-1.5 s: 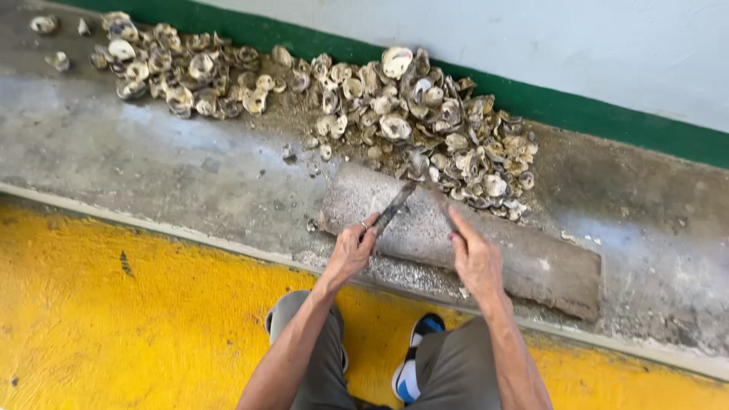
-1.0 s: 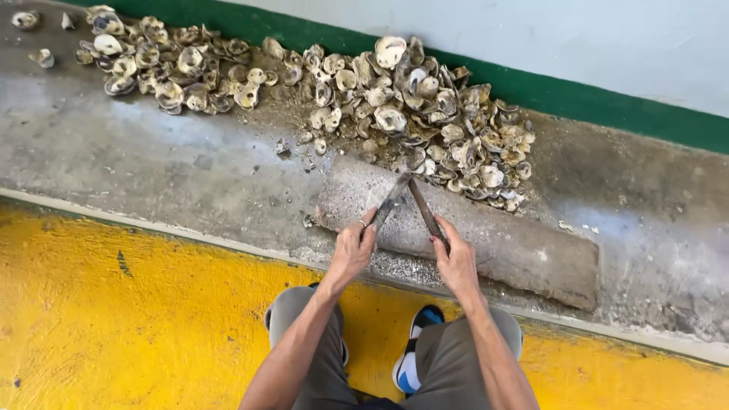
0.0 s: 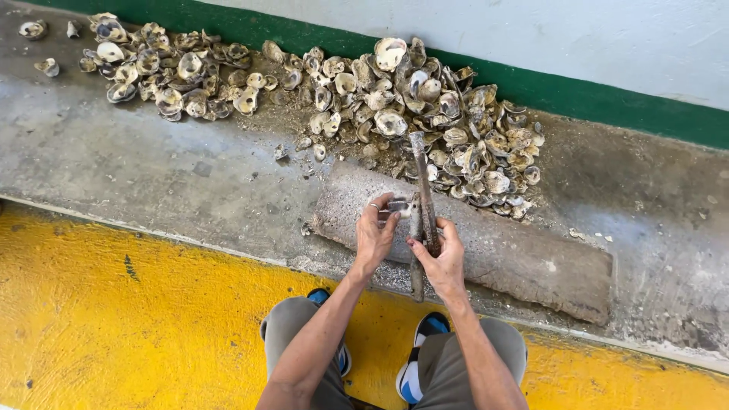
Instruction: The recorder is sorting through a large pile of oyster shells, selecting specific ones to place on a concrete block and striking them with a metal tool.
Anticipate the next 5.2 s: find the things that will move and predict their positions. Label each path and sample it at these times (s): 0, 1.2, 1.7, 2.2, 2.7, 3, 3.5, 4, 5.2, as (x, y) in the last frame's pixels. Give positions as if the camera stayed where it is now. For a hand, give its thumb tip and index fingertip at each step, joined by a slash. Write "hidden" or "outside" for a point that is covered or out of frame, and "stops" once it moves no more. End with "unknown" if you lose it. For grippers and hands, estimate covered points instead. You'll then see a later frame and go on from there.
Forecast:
long rusty metal bolt: (425, 194) (417, 200) (414, 193) (429, 199) (422, 205) (444, 183) (423, 205) (427, 206) (414, 197)
gray metal punch tool: (417, 248) (426, 236) (413, 251) (391, 222) (387, 218) (388, 215) (388, 218) (388, 214) (414, 259)
left hand: (397, 211)/(387, 193) (390, 206)/(394, 197) (407, 245)/(397, 229) (375, 240)/(378, 226) (371, 231)/(374, 217) (372, 230)/(374, 219) (371, 232)/(374, 220) (372, 229)/(373, 215) (390, 213)/(396, 203)
right hand: (413, 241)/(426, 222) (418, 242)/(434, 222) (413, 232)/(426, 216) (439, 241)/(448, 211) (441, 248)/(440, 216) (452, 239)/(458, 213) (438, 248)/(437, 219) (443, 247)/(441, 218) (411, 245)/(425, 220)

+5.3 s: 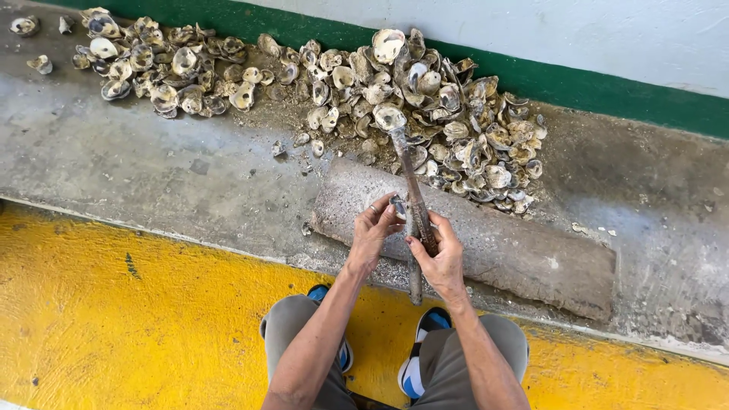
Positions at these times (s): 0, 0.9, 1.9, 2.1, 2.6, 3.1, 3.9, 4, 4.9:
long rusty metal bolt: (413, 190) (458, 180) (443, 190) (443, 189) (451, 187) (458, 189) (459, 188) (460, 183) (422, 186)
gray metal punch tool: (415, 253) (437, 247) (435, 248) (435, 249) (440, 248) (445, 251) (447, 249) (447, 248) (423, 249)
small dark-rimmed oyster shell: (398, 206) (386, 204) (383, 203) (359, 187) (136, 109) stops
small bluish-white oyster shell: hidden hidden hidden hidden hidden (421, 172) (419, 170) (413, 185) (401, 205)
left hand: (394, 208)/(397, 195) (399, 213)/(385, 191) (397, 209)/(386, 183) (368, 179)/(363, 170) (367, 136)/(369, 133) (404, 165)/(412, 159) (414, 163)/(414, 162) (405, 176)/(405, 175) (394, 203)/(389, 198)
right hand: (410, 239)/(423, 213) (438, 233)/(452, 209) (433, 231)/(447, 213) (433, 232)/(447, 213) (439, 227)/(450, 211) (444, 229)/(455, 215) (446, 226)/(457, 212) (446, 226)/(457, 210) (418, 230)/(433, 207)

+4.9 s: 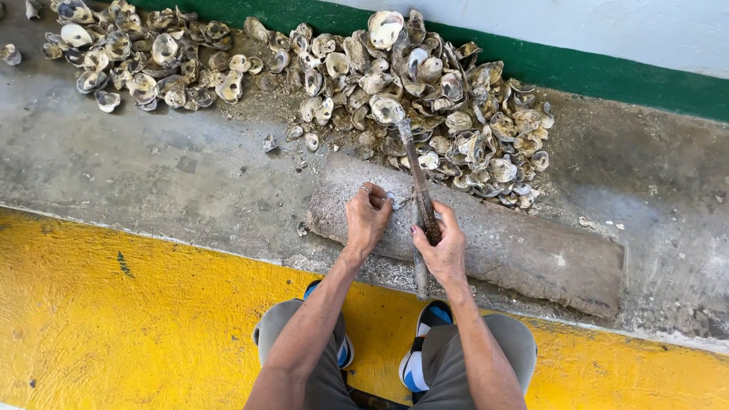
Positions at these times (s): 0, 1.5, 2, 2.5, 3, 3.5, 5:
long rusty metal bolt: (418, 182) (421, 184) (433, 186) (415, 193) (421, 192) (433, 187) (470, 183)
gray metal punch tool: (420, 248) (390, 232) (392, 233) (403, 245) (415, 253) (421, 251) (450, 247)
left hand: (389, 199)/(384, 195) (377, 249)/(383, 231) (379, 248)/(383, 229) (399, 258)/(397, 238) (383, 199)/(372, 194) (396, 202)/(393, 194) (422, 152)/(431, 153)
right hand: (414, 229)/(430, 204) (444, 242)/(448, 211) (454, 247)/(459, 216) (417, 236)/(429, 204) (413, 239)/(431, 207) (418, 237)/(439, 205) (450, 224)/(471, 201)

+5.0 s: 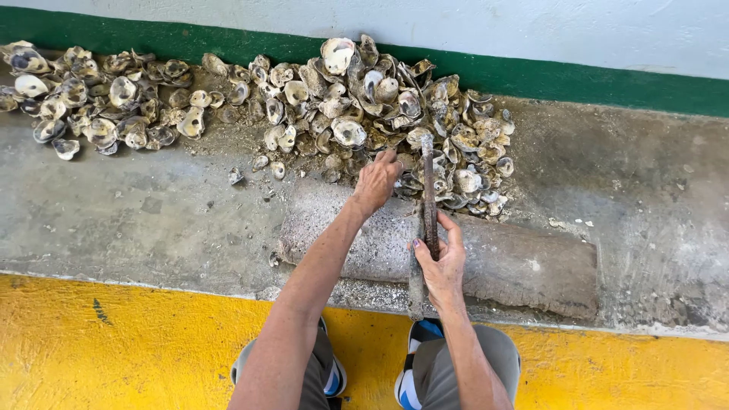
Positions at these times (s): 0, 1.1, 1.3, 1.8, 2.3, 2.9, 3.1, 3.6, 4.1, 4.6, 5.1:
long rusty metal bolt: (429, 198) (387, 203) (380, 206) (366, 207) (390, 230) (393, 231) (390, 215) (384, 207) (376, 214) (384, 215) (401, 209)
gray metal punch tool: (417, 264) (387, 266) (383, 268) (366, 265) (360, 254) (358, 253) (360, 253) (358, 252) (384, 279) (387, 275) (397, 271)
small white oyster shell: (403, 163) (359, 220) (355, 227) (350, 241) (350, 241) (350, 241) (350, 241) (350, 241) (350, 241) (356, 235) (349, 244)
left hand: (386, 169)/(395, 169) (356, 217)/(363, 214) (353, 219)/(359, 212) (368, 284)/(358, 260) (355, 280)/(351, 255) (352, 280)/(350, 255) (354, 276)/(350, 253) (350, 276)/(347, 252) (384, 290)/(372, 260) (360, 232)/(351, 224) (344, 235)/(342, 230)
right hand: (415, 242)/(433, 216) (383, 251)/(398, 221) (378, 255)/(393, 221) (379, 253)/(385, 226) (405, 270)/(399, 242) (416, 270)/(406, 245) (415, 272)/(415, 244) (410, 266)/(407, 241) (376, 261)/(391, 224) (381, 263)/(396, 228) (392, 258)/(410, 226)

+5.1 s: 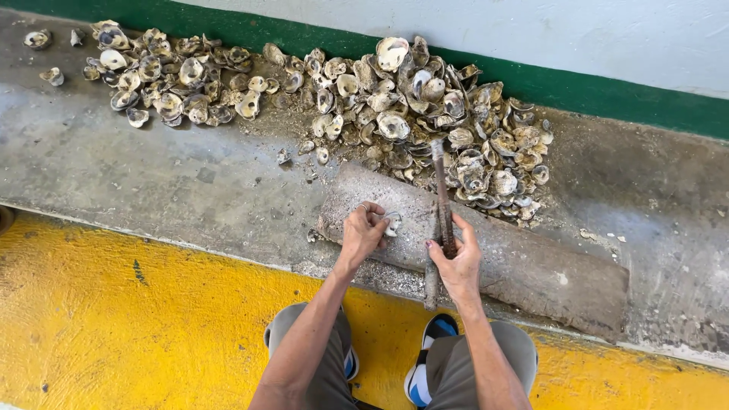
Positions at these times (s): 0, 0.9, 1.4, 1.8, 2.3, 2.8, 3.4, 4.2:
long rusty metal bolt: (443, 199) (440, 203) (442, 201) (451, 196) (429, 199) (416, 205) (416, 203) (450, 204)
gray metal punch tool: (433, 257) (432, 259) (433, 260) (441, 261) (426, 258) (421, 262) (411, 258) (403, 247)
small dark gray oyster shell: hidden hidden (399, 164) (400, 197) (396, 222) stops
left hand: (384, 219)/(382, 214) (349, 140)/(351, 139) (397, 168)/(392, 152) (389, 195)/(388, 193) (387, 219)/(384, 218) (387, 219)/(387, 218) (412, 281)/(407, 264) (392, 274)/(393, 259)
right hand: (430, 244)/(449, 217) (428, 245)/(449, 218) (429, 245)/(450, 217) (438, 244)/(458, 216) (421, 246)/(439, 214) (413, 251)/(430, 218) (421, 244)/(429, 220) (459, 267)/(471, 234)

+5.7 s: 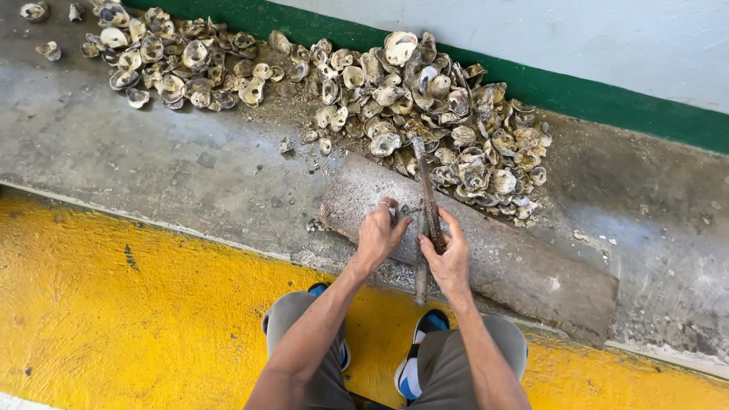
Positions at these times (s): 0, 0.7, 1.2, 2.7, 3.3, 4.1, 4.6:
long rusty metal bolt: (429, 196) (439, 194) (442, 193) (436, 192) (449, 189) (428, 192) (425, 194)
gray metal punch tool: (421, 253) (431, 252) (433, 252) (429, 253) (438, 253) (426, 253) (425, 257)
small dark gray oyster shell: (402, 213) (392, 199) (250, 107) hidden hidden hidden hidden
large pale gray oyster shell: (385, 143) (385, 143) (385, 143) (389, 147) (401, 172) (398, 213) (398, 216)
left hand: (406, 218)/(394, 206) (383, 203)/(383, 198) (270, 104)/(267, 101) (377, 144)/(364, 130) (385, 167)/(384, 161) (387, 209)/(387, 204) (388, 211)/(387, 207)
right hand: (422, 239)/(439, 210) (430, 236)/(448, 207) (431, 236)/(449, 208) (428, 235)/(446, 207) (437, 234)/(455, 207) (423, 235)/(438, 206) (421, 239)/(437, 210)

